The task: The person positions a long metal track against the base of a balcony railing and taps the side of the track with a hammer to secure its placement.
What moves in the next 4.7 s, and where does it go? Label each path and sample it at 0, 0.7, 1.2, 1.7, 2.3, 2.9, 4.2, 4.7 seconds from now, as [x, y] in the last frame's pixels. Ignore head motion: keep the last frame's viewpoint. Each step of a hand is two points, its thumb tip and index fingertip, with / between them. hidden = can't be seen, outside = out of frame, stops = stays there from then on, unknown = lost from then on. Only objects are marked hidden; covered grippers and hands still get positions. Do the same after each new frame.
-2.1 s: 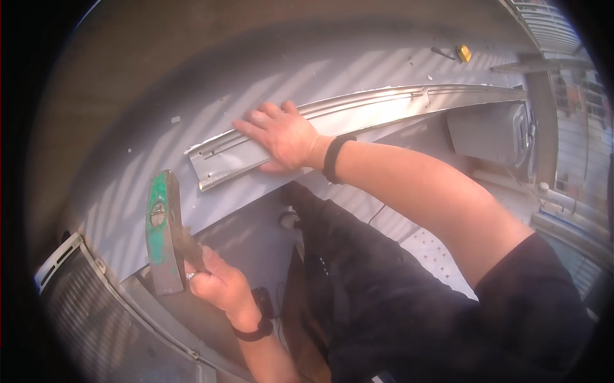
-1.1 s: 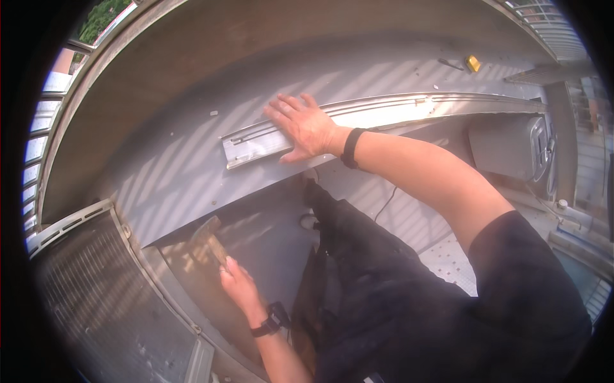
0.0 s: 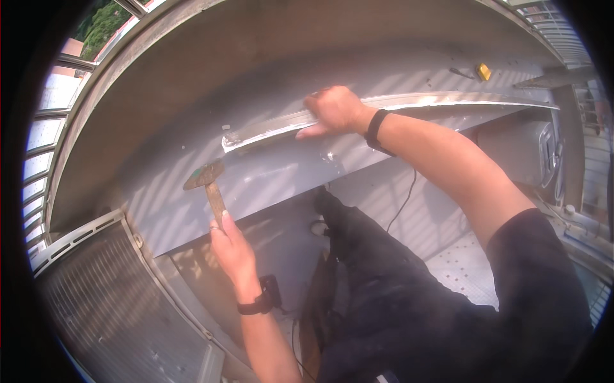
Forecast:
long aluminium track: [389, 101] [386, 101] [388, 100] [393, 101] [394, 111] [393, 125] [388, 126] [403, 123]
green-headed hammer with wooden handle: [211, 189] [183, 139] [160, 108] [208, 109] [207, 167] [234, 248] [233, 240] [233, 243]
left hand: [223, 213]/[231, 222] [195, 163]/[194, 179] [170, 143]/[177, 166] [217, 138]/[212, 160] [223, 193]/[227, 209] [245, 263]/[257, 275] [241, 255]/[250, 265] [240, 257]/[250, 268]
right hand: [302, 127]/[321, 113] [310, 125]/[311, 111] [314, 125]/[314, 110] [314, 127]/[314, 112] [312, 144]/[314, 123] [325, 160]/[311, 123] [319, 165]/[310, 127] [314, 165]/[308, 125]

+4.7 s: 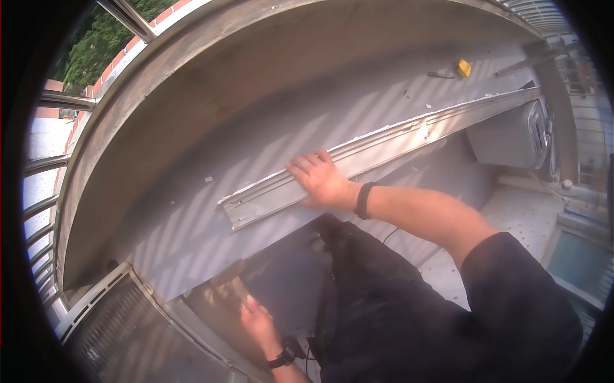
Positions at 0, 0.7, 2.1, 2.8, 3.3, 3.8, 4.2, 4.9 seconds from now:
long aluminium track: [384, 146] [365, 120] [377, 144] [355, 147] [355, 140] [350, 140] [351, 140] [355, 143]
green-headed hammer with wooden handle: [237, 284] [235, 277] [239, 253] [217, 219] [192, 198] [191, 210] [169, 232] [176, 212]
left hand: [246, 297]/[257, 304] [245, 291]/[257, 297] [230, 268]/[215, 257] [198, 233]/[192, 228] [188, 230]/[187, 222] [193, 231]/[188, 229] [193, 237]/[190, 235] [193, 229]/[187, 229]
right hand: [301, 201]/[287, 165] [284, 165]/[281, 142] [280, 214]/[280, 165] [275, 192]/[263, 168] [279, 197]/[273, 175] [277, 195]/[277, 189] stops

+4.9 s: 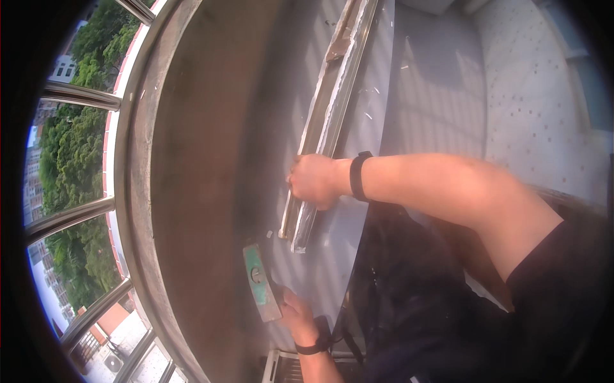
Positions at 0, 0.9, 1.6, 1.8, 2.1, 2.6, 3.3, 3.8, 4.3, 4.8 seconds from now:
long aluminium track: [329, 98] [326, 99] [330, 97] [325, 99] [329, 98] [351, 95] [356, 98] [368, 100] [357, 106] [364, 96]
green-headed hammer with wooden handle: [264, 285] [281, 260] [261, 269] [282, 258] [264, 304] [264, 295] [292, 292] [304, 293] [299, 291] [297, 287]
left hand: [286, 285]/[284, 288] [293, 273]/[288, 278] [276, 276]/[275, 276] [290, 275]/[288, 280] [284, 296]/[284, 294] [282, 309]/[278, 307] [303, 307]/[302, 309] [314, 305]/[310, 308] [309, 303]/[306, 306] [308, 301]/[301, 307]
right hand: [323, 195]/[315, 190] [316, 197]/[309, 192] [321, 196]/[308, 188] [318, 199]/[306, 191] [320, 199]/[305, 190] [339, 206]/[299, 195] [343, 190]/[313, 183] [357, 199]/[336, 200] [349, 195]/[331, 195] [347, 196]/[330, 195]

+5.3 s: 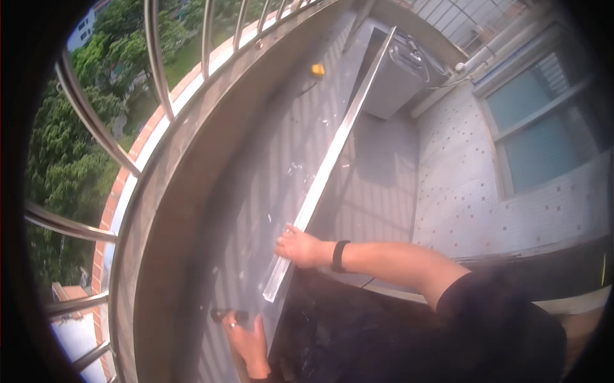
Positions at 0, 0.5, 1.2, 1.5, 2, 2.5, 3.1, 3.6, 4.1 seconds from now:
long aluminium track: [333, 153] [356, 110] [336, 115] [332, 117] [313, 178] [305, 179] [305, 181] [307, 182] [310, 168]
left hand: [257, 317]/[232, 311] [258, 280]/[249, 281] [262, 316]/[258, 315] [265, 313]/[264, 312] [254, 347]/[249, 345] [274, 330]/[264, 326] [278, 320]/[266, 323] [277, 315]/[274, 318] [268, 325]/[255, 323]
right hand: [291, 254]/[282, 252] [275, 243]/[263, 220] [323, 145]/[317, 144] [319, 142]/[312, 146] [330, 132]/[322, 134] [330, 129]/[321, 130] [330, 130]/[321, 132] [325, 147]/[322, 150] [299, 246]/[272, 225]

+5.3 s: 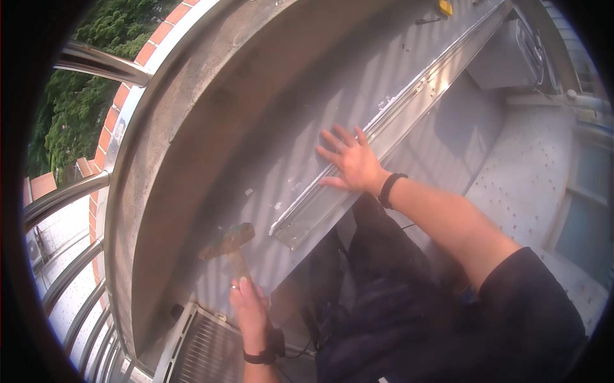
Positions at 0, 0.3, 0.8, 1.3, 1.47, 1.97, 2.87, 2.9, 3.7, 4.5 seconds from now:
long aluminium track: [398, 117] [400, 119] [399, 115] [398, 117] [400, 117] [394, 117] [400, 117] [399, 117] [422, 87] [445, 43]
green-headed hammer with wooden handle: [234, 254] [233, 253] [275, 244] [258, 251] [261, 257] [259, 272] [292, 273] [289, 267] [245, 250] hidden
left hand: [248, 280]/[261, 286] [236, 279]/[251, 288] [276, 268]/[282, 278] [262, 274]/[270, 285] [266, 279]/[272, 288] [265, 288]/[273, 296] [280, 285]/[269, 271] [282, 285]/[271, 271] [260, 278]/[247, 266] [309, 171]/[295, 161]
right hand: [322, 185]/[322, 149] [323, 186]/[322, 149] [321, 183]/[320, 146] [322, 183]/[321, 148] [320, 184]/[319, 148] [320, 186]/[319, 149] [322, 184]/[322, 148] [321, 184]/[321, 148] [313, 184]/[313, 147] [444, 160]/[444, 161]

